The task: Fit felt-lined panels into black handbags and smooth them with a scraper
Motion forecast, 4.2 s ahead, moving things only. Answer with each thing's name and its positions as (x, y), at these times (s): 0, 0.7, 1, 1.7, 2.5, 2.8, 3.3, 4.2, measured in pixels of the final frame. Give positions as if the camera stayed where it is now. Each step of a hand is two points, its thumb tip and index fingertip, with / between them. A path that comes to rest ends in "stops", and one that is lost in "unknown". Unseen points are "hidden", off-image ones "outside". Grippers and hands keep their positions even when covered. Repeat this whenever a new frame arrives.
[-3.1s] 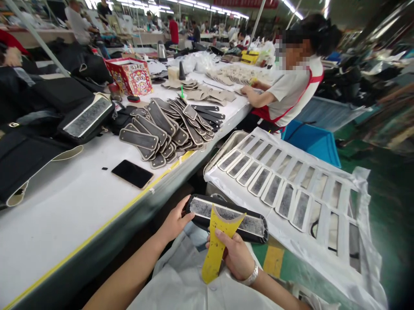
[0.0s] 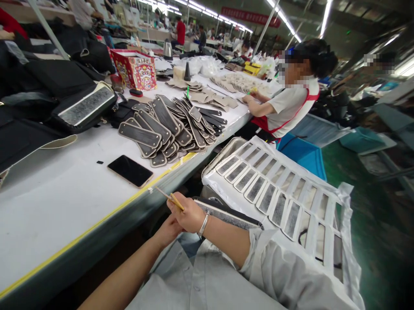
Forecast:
yellow plastic scraper: (175, 201) (213, 207) hidden hidden (67, 194) stops
black handbag: (223, 214) (240, 237) (240, 237) (226, 227) (230, 227) (229, 223) (227, 216) (227, 216)
black studded base panel: (140, 135) (140, 135) (140, 135) (140, 135) (140, 135) (140, 135) (148, 131) (243, 250)
left hand: (191, 220)/(193, 215) (179, 233)/(187, 227) unknown
right hand: (171, 201)/(169, 203) (219, 200)/(204, 201) (158, 300)/(156, 255) (276, 226)/(258, 224) (268, 225)/(254, 219) unknown

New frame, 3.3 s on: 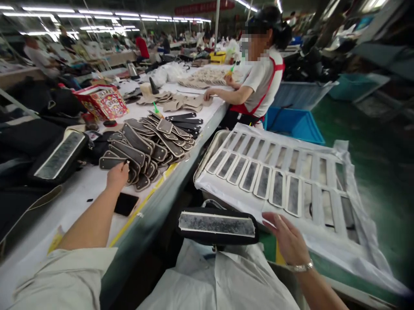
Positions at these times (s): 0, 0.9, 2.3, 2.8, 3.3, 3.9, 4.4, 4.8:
black handbag: (218, 228) (218, 228) (218, 228) (218, 228) (218, 228) (218, 228) (222, 217) (211, 213)
black studded base panel: (115, 163) (222, 258) (210, 228) (211, 226) (212, 227) (210, 229) (219, 227) (218, 225)
left hand: (127, 163)/(126, 165) (169, 233)/(177, 232) unknown
right hand: (275, 213)/(265, 214) (249, 252)/(243, 253) (259, 224)/(264, 233) (262, 228)/(268, 237) (262, 228)/(270, 238) (261, 229)/(268, 237) (259, 224)/(248, 215) (210, 232)/(205, 207)

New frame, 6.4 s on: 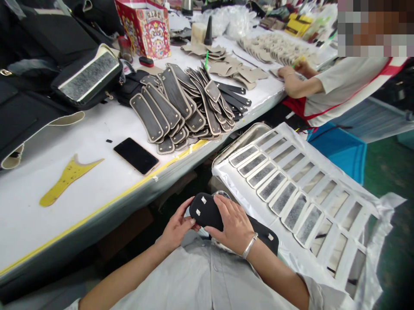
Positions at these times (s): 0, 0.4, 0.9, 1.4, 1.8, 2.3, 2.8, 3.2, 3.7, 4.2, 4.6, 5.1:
black handbag: (233, 218) (234, 217) (234, 213) (234, 213) (239, 214) (234, 215) (234, 216) (232, 220) (229, 226) (234, 220) (233, 215) (234, 214)
black studded base panel: (233, 224) (233, 223) (232, 218) (232, 217) (233, 219) (231, 218) (233, 218) (232, 218) (231, 220) (236, 222) (235, 219) (234, 215)
left hand: (196, 218)/(193, 198) (197, 216)/(194, 199) (197, 211)/(197, 194) (201, 216)/(198, 191) (203, 217)/(200, 191) (202, 217)/(199, 192) (202, 216)/(199, 193) (193, 199)/(198, 194) (201, 205)/(199, 195) (204, 203)/(201, 194) (203, 202)/(203, 192) (193, 187)/(203, 190)
right hand: (208, 226)/(214, 198) (207, 227)/(205, 202) (206, 224)/(203, 202) (207, 223)/(205, 201) (208, 221)/(214, 198) (217, 201)/(218, 204) (217, 200)/(217, 202) (215, 199)/(216, 202) (216, 201)/(221, 204) (232, 210)/(236, 212) (231, 208)/(223, 196) (207, 213)/(200, 199)

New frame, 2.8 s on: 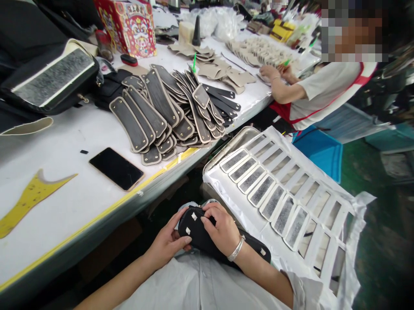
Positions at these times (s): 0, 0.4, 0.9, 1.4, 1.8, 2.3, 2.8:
black handbag: (225, 232) (223, 237) (219, 241) (218, 237) (218, 233) (224, 233) (219, 236)
left hand: (191, 238)/(187, 209) (180, 219)/(187, 210) (189, 226)/(188, 211) (193, 223)/(190, 210) (192, 221)/(191, 208) (180, 206)/(192, 206) (191, 224)/(194, 206)
right hand: (206, 218)/(206, 221) (204, 217)/(205, 221) (206, 218)/(210, 222) (222, 227)/(227, 230) (221, 226)/(212, 214) (196, 233)/(189, 217) (214, 244)/(206, 223)

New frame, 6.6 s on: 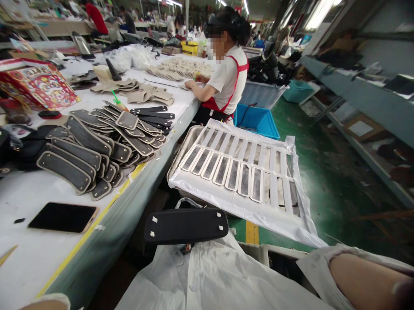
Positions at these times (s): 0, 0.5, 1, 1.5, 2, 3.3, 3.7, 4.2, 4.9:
black handbag: (186, 232) (186, 232) (183, 233) (175, 237) (178, 233) (186, 224) (189, 228) (192, 223) (195, 222)
black studded base panel: (186, 226) (186, 226) (182, 228) (175, 231) (176, 233) (184, 229) (189, 229) (192, 225) (196, 225)

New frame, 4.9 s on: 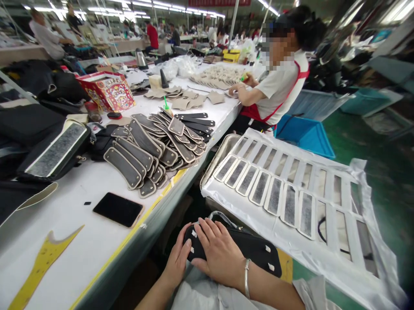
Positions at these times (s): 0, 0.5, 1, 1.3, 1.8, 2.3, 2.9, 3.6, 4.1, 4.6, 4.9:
black handbag: (232, 245) (230, 250) (228, 249) (227, 249) (229, 261) (223, 261) (226, 258) (226, 249) (226, 248) (227, 248) (229, 247)
black studded base panel: (232, 249) (230, 250) (228, 251) (228, 252) (230, 256) (224, 253) (226, 256) (225, 251) (225, 249) (225, 249) (228, 250)
left hand: (188, 241)/(190, 225) (183, 240)/(192, 227) (198, 255)/(188, 227) (194, 248)/(190, 227) (191, 243)/(195, 227) (185, 244)/(189, 226) (188, 262)/(184, 234) (187, 261)/(185, 232) (187, 262)/(189, 232) (181, 245)/(188, 226) (187, 245)/(190, 227)
right hand: (193, 263)/(195, 226) (213, 271)/(216, 229) (204, 262)/(208, 229) (201, 243)/(206, 230) (219, 237)/(218, 224) (200, 234)/(202, 223) (194, 249)/(194, 226) (193, 262)/(193, 230) (192, 262)/(193, 227) (190, 261)/(192, 229) (188, 262)/(193, 230)

